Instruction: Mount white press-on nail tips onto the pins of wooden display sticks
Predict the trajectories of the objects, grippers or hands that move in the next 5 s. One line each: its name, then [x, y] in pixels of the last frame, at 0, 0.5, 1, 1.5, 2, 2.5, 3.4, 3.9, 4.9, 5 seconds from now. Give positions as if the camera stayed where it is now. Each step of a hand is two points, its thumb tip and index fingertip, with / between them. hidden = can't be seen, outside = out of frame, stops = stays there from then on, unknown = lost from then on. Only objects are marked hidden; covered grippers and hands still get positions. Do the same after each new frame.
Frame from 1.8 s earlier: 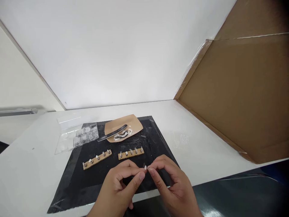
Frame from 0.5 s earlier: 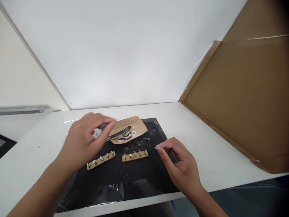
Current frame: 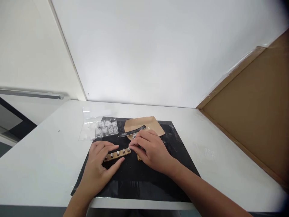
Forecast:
white press-on nail tip: [129, 148] [124, 150] [124, 150] [124, 151] [124, 151] [124, 151] [125, 151] hidden hidden hidden
left hand: [119, 156]/[118, 147] [122, 152]/[121, 146] [121, 151]/[121, 150] [120, 151]/[121, 151] [119, 151]/[120, 151] [120, 151]/[120, 151] [120, 150]/[120, 151] [119, 151]/[119, 151] [117, 153]/[119, 154] [117, 153]/[120, 155]
right hand: [132, 145]/[132, 146] [127, 146]/[128, 149] [126, 147]/[127, 149] [126, 147]/[127, 150] [126, 148]/[127, 151] [125, 147]/[127, 149] [125, 149]/[127, 149] [125, 148]/[127, 150] [126, 148]/[131, 153] [127, 148]/[132, 153]

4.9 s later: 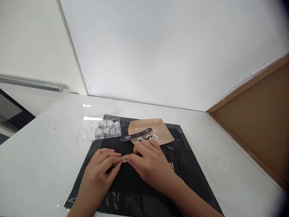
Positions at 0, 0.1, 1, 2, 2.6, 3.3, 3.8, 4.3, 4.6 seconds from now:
left hand: [119, 160]/[122, 161] [119, 160]/[122, 163] [119, 161]/[122, 161] [119, 161]/[118, 158] [113, 162]/[114, 162] [114, 163]/[112, 152] [108, 164]/[114, 158] [135, 123]/[147, 115] [129, 125]/[136, 127]
right hand: [130, 155]/[136, 161] [131, 155]/[136, 162] [131, 155]/[134, 162] [128, 157]/[132, 159] [130, 158]/[131, 159] [131, 157]/[131, 158] [154, 142]/[152, 144] [181, 127]/[170, 124] [169, 129]/[164, 126]

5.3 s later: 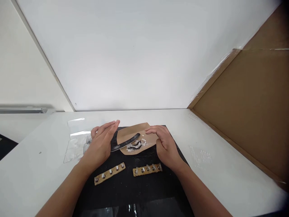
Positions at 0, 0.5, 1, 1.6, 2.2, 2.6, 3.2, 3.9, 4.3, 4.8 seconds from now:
left hand: [106, 136]/[120, 122] [117, 142]/[124, 129] [114, 142]/[118, 126] [105, 133]/[116, 126] [112, 138]/[120, 130] [113, 138]/[115, 127] [112, 138]/[114, 129] [113, 139]/[116, 130] [114, 138]/[117, 132] [112, 135]/[119, 132]
right hand: [157, 137]/[146, 133] [145, 138]/[143, 145] [146, 142]/[139, 149] [146, 144]/[138, 146] [145, 154]/[132, 146] [136, 178]/[122, 151] [135, 180]/[118, 160] [133, 171]/[122, 165] [130, 177]/[117, 164] [107, 216]/[93, 177]

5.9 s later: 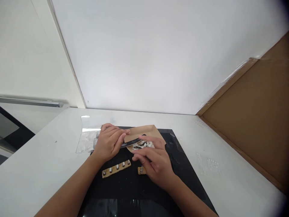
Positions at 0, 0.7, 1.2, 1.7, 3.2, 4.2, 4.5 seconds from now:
left hand: [123, 134]/[130, 132] [142, 151]/[150, 144] [143, 153]/[146, 148] [143, 159]/[139, 156] [126, 138]/[138, 129] [128, 135]/[130, 135] [124, 132]/[131, 126]
right hand: [137, 153]/[133, 154] [143, 143]/[149, 153] [142, 144]/[148, 147] [139, 154]/[147, 146] [137, 162]/[135, 163] [125, 182]/[120, 183] [116, 191]/[109, 186]

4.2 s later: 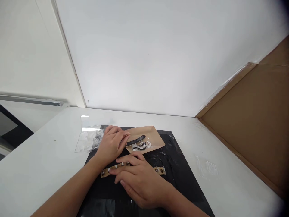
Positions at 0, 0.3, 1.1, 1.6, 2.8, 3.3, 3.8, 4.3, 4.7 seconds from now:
white nail tip on metal pin: [147, 169] [147, 169] [147, 169] [145, 169] [167, 134] [161, 134] [163, 129] [157, 135] [150, 143]
left hand: [127, 135]/[129, 136] [123, 132]/[130, 127] [124, 136]/[122, 117] [124, 136]/[123, 119] [132, 148]/[136, 147] [136, 154]/[137, 154] [135, 152]/[137, 154] [136, 155]/[137, 157] [137, 154]/[139, 154]
right hand: [123, 182]/[118, 183] [114, 191]/[107, 186] [147, 176]/[148, 167] [146, 168]/[148, 169] [170, 136]/[168, 135] [162, 134]/[160, 134] [164, 133]/[162, 132] [159, 137]/[155, 134] [151, 143]/[149, 146]

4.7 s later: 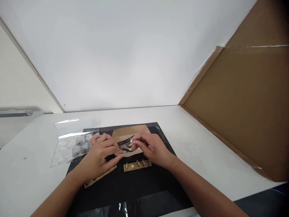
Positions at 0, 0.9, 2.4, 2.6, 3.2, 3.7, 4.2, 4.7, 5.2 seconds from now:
white nail tip on metal pin: [131, 142] [127, 153] [126, 151] [126, 151] [126, 149] [123, 153] [122, 154] [124, 153] [122, 156]
left hand: [121, 155]/[124, 154] [122, 154]/[127, 152] [122, 152]/[128, 149] [122, 152]/[128, 150] [122, 152]/[126, 149] [122, 154]/[123, 156] [122, 157]/[122, 159] [122, 153]/[123, 157] [122, 159]/[120, 163]
right hand: [133, 141]/[132, 144] [130, 153]/[127, 156] [129, 153]/[127, 154] [129, 152]/[129, 154] [130, 152]/[127, 153] [128, 155]/[124, 156] [127, 157]/[123, 159] [129, 155]/[125, 156] [129, 156]/[126, 165]

